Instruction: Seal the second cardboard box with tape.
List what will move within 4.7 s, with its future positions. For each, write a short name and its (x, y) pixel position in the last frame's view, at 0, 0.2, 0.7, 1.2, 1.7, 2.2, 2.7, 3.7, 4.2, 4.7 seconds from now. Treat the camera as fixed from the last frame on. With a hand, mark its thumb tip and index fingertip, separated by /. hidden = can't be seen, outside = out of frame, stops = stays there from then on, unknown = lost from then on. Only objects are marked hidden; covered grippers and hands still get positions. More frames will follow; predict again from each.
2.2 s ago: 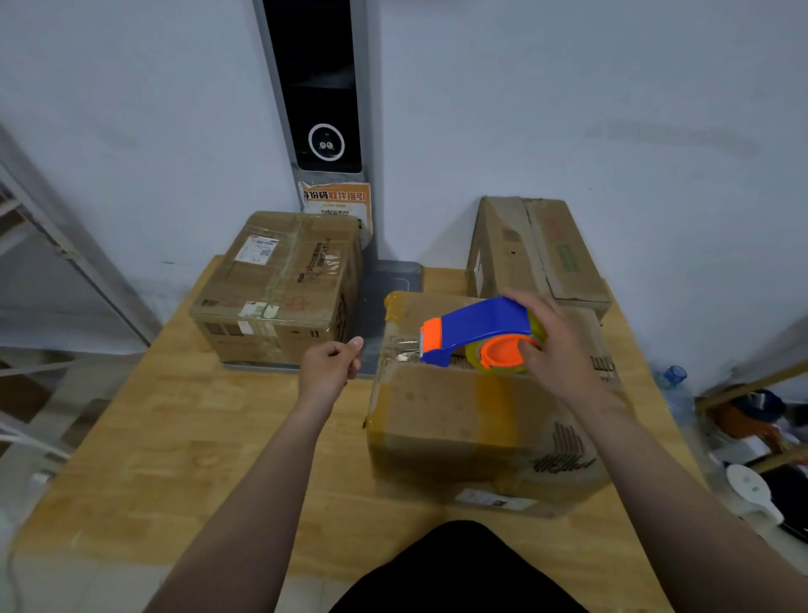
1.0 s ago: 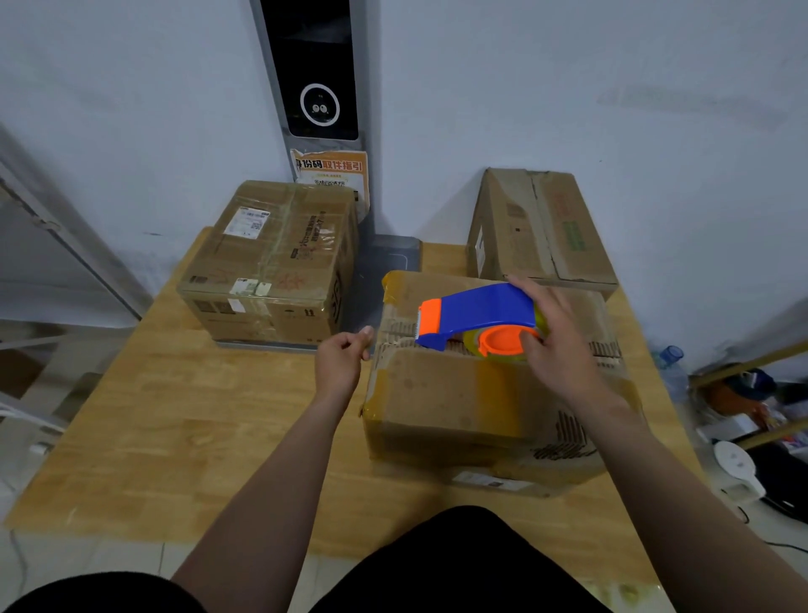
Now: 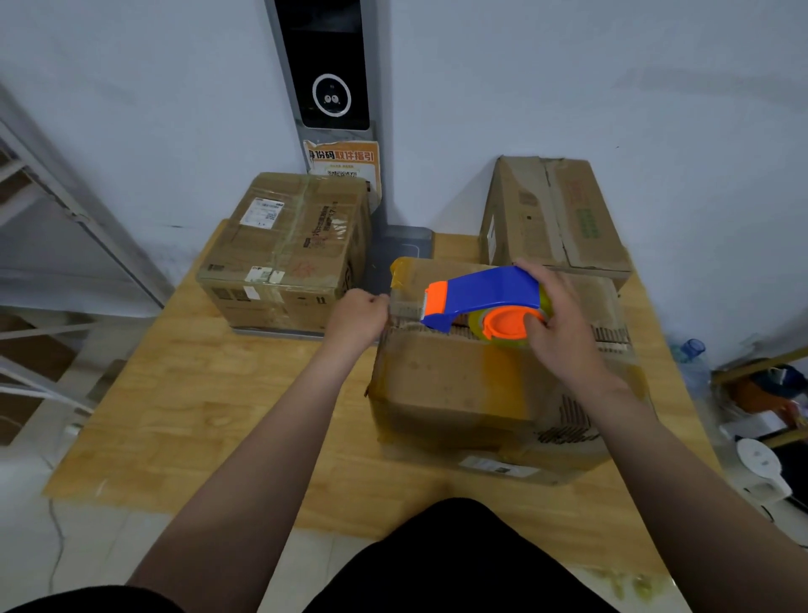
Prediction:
blue and orange tape dispenser: (490, 302) (489, 303) (492, 300) (583, 308) (587, 312) (587, 313) (583, 313) (540, 310) (570, 308) (617, 323)
cardboard box with yellow tape patches: (502, 369) (505, 369) (500, 367) (514, 367) (524, 369) (525, 371) (517, 371) (476, 368) stops
left hand: (380, 296)/(382, 324) (398, 294)/(397, 325) (390, 302)/(384, 322) (396, 299)/(392, 311) (411, 311)/(392, 290) (483, 349)/(444, 310) (515, 355)/(486, 316) (484, 347)/(464, 308) (485, 344)/(458, 308) (500, 347)/(460, 307)
right hand: (534, 318)/(517, 261) (533, 316)/(519, 261) (532, 316)/(515, 253) (632, 321)/(615, 261) (636, 324)/(623, 267) (631, 323)/(624, 269) (626, 324)/(616, 269) (581, 324)/(568, 267) (617, 321)/(601, 260) (666, 339)/(650, 281)

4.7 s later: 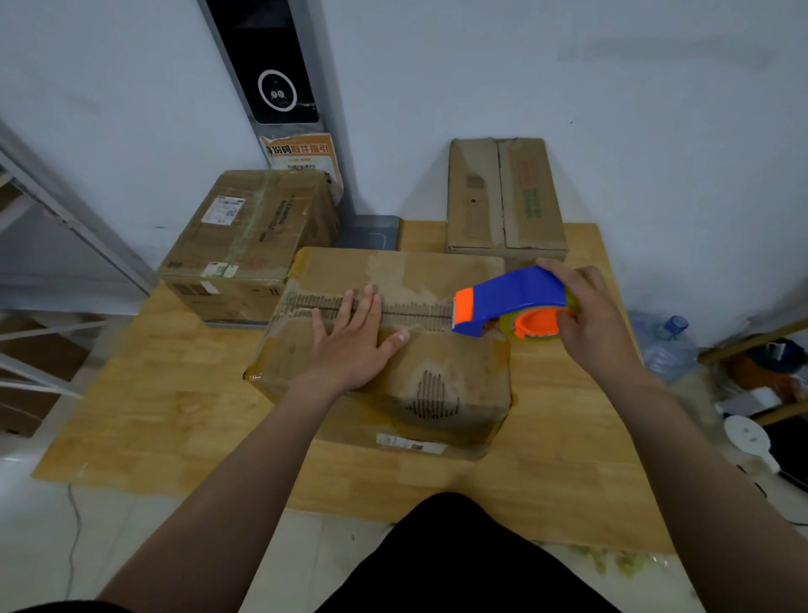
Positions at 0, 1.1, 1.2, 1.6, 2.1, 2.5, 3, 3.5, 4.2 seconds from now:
blue and orange tape dispenser: (518, 302) (563, 305) (591, 307) (593, 318) (603, 322) (640, 330) (621, 341) (596, 355) (595, 426)
cardboard box with yellow tape patches: (385, 348) (386, 349) (387, 349) (392, 352) (395, 354) (399, 354) (404, 352) (402, 349) (411, 336)
left hand: (406, 329)/(378, 293) (475, 346)/(440, 300) (475, 346)/(441, 300) (484, 347)/(440, 300) (516, 351)/(490, 300) (513, 348)/(490, 299) (492, 359)/(550, 328) (495, 361)/(545, 335) (505, 361)/(530, 301)
right hand: (565, 315)/(543, 259) (605, 322)/(587, 262) (633, 322)/(616, 263) (625, 332)/(605, 272) (630, 338)/(613, 277) (663, 346)/(655, 288) (642, 349)/(615, 298) (626, 359)/(596, 309) (619, 419)/(589, 390)

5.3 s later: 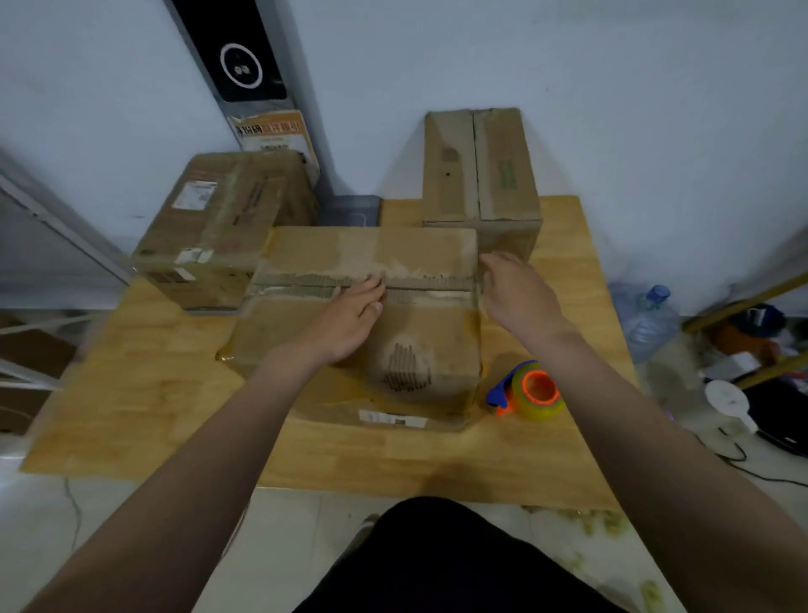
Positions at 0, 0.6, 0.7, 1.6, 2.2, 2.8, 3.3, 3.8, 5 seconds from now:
cardboard box with yellow tape patches: (362, 322) (375, 324) (375, 325) (380, 324) (380, 326) (369, 341) (355, 348) (381, 368) (426, 324)
left hand: (377, 300)/(383, 283) (326, 311)/(333, 280) (327, 314)/(324, 280) (303, 299)/(263, 268) (310, 297)/(255, 264) (433, 379)/(387, 310) (471, 412)/(405, 325) (405, 489)/(413, 382) (450, 366)/(458, 333)
right hand: (490, 275)/(482, 258) (339, 304)/(341, 282) (349, 305)/(355, 282) (425, 311)/(468, 286) (409, 313)/(473, 271) (433, 363)/(467, 320) (453, 318)/(458, 291) (451, 383)/(462, 336) (507, 346)/(521, 320)

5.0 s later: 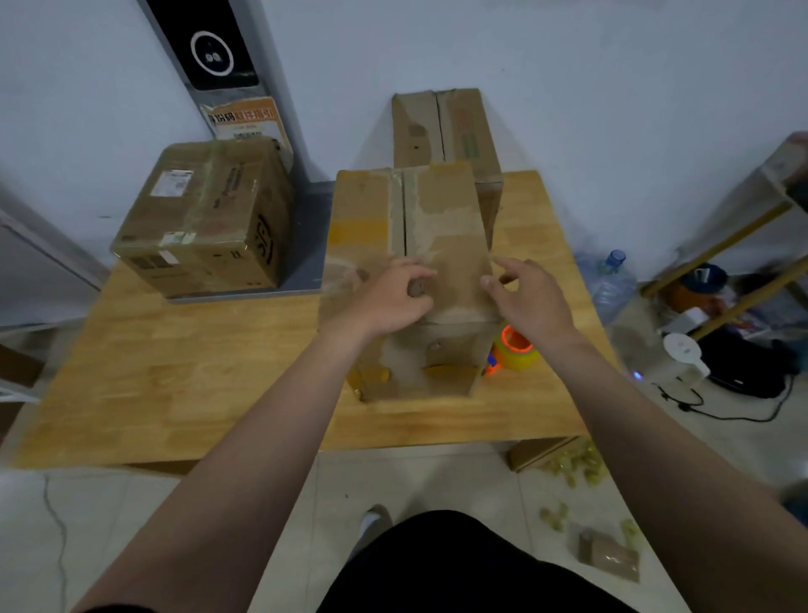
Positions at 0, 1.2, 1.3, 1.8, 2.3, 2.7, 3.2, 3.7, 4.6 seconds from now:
blue and orange tape dispenser: (513, 348) (547, 295) (567, 265) (527, 136) (447, 165) (427, 243) (436, 249) (444, 250) (431, 279)
cardboard box with yellow tape patches: (409, 276) (416, 252) (415, 255) (409, 288) stops
left hand: (434, 297)/(439, 270) (503, 256)/(468, 231) (499, 254)/(470, 230) (439, 100)/(470, 152) (383, 147)/(390, 168) (373, 218)/(376, 234) (372, 242)/(380, 252) (388, 251)/(393, 255) (347, 272)/(355, 281)
right hand: (482, 276)/(492, 255) (562, 316)/(572, 288) (575, 292)/(588, 262) (538, 172)/(565, 117) (489, 177)/(500, 71) (466, 251)/(427, 196) (479, 257)/(444, 202) (485, 261)/(454, 205) (475, 289)/(433, 238)

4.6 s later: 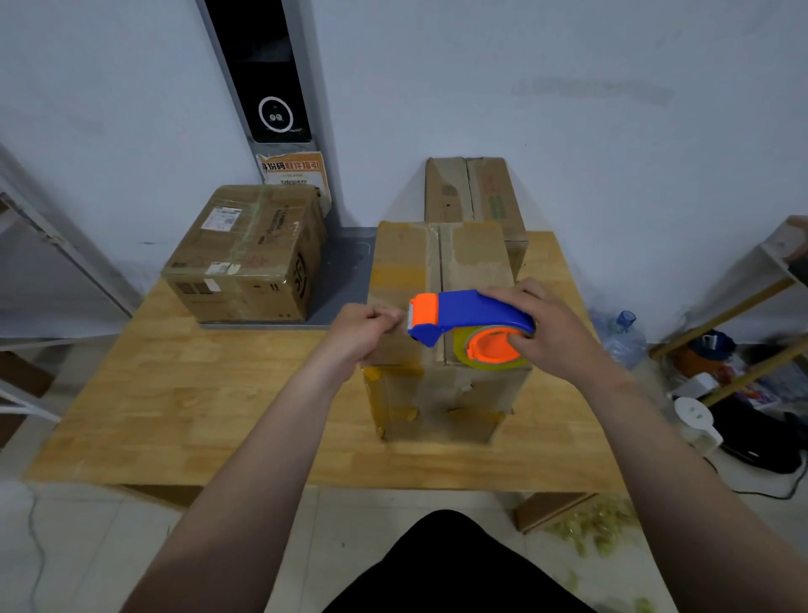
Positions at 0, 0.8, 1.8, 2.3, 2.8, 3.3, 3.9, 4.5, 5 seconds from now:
blue and orange tape dispenser: (476, 324) (479, 355) (478, 352) (478, 353) (475, 352) (477, 354) (476, 355) (500, 355) (540, 353)
left hand: (396, 311)/(402, 320) (340, 358)/(347, 373) (354, 353)/(341, 345) (396, 350)/(345, 339) (366, 356)/(337, 350) (411, 356)/(364, 298) (422, 357)/(377, 304) stops
right hand: (512, 335)/(480, 287) (508, 352)/(483, 326) (499, 352)/(483, 327) (497, 353)/(480, 326) (495, 353)/(482, 326) (493, 356)/(477, 332) (504, 368)/(487, 322) (531, 366)/(517, 325) (568, 358)/(557, 324)

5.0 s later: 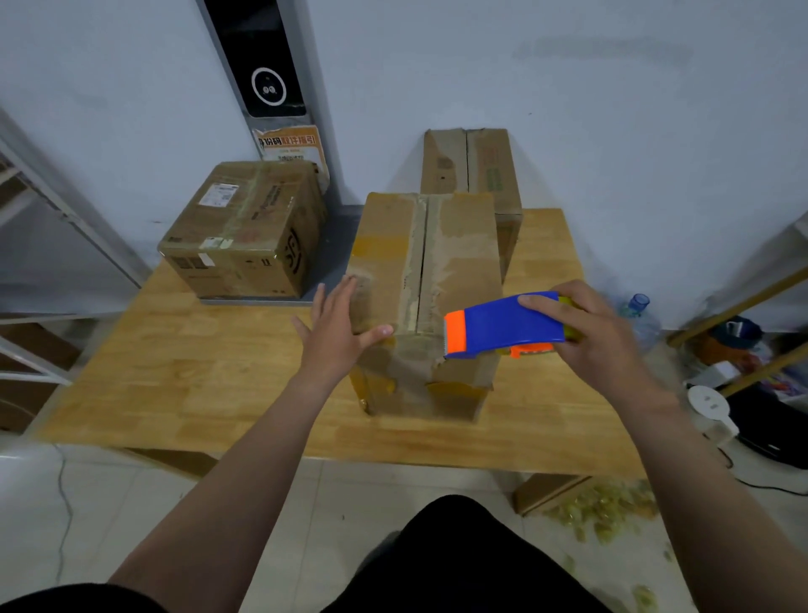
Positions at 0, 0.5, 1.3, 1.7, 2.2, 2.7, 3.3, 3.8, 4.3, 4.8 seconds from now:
blue and orange tape dispenser: (509, 325) (508, 326) (507, 326) (537, 334) (554, 332) (548, 333) (565, 330) (603, 338) (577, 340) (577, 336)
left hand: (392, 323)/(354, 278) (429, 318)/(403, 276) (415, 303)/(394, 272) (415, 303)/(396, 275) (414, 304)/(394, 281) (461, 297)/(456, 263) (457, 304)/(466, 272) (460, 302)/(467, 276) (477, 305)/(475, 279) (507, 300)/(502, 280)
right hand: (540, 331)/(524, 294) (540, 332)/(528, 295) (540, 337)/(527, 295) (570, 352)/(567, 307) (588, 340)/(583, 304) (581, 341)/(569, 309) (595, 345)/(590, 300) (642, 343)/(640, 307) (609, 342)/(598, 310) (599, 342)/(594, 303)

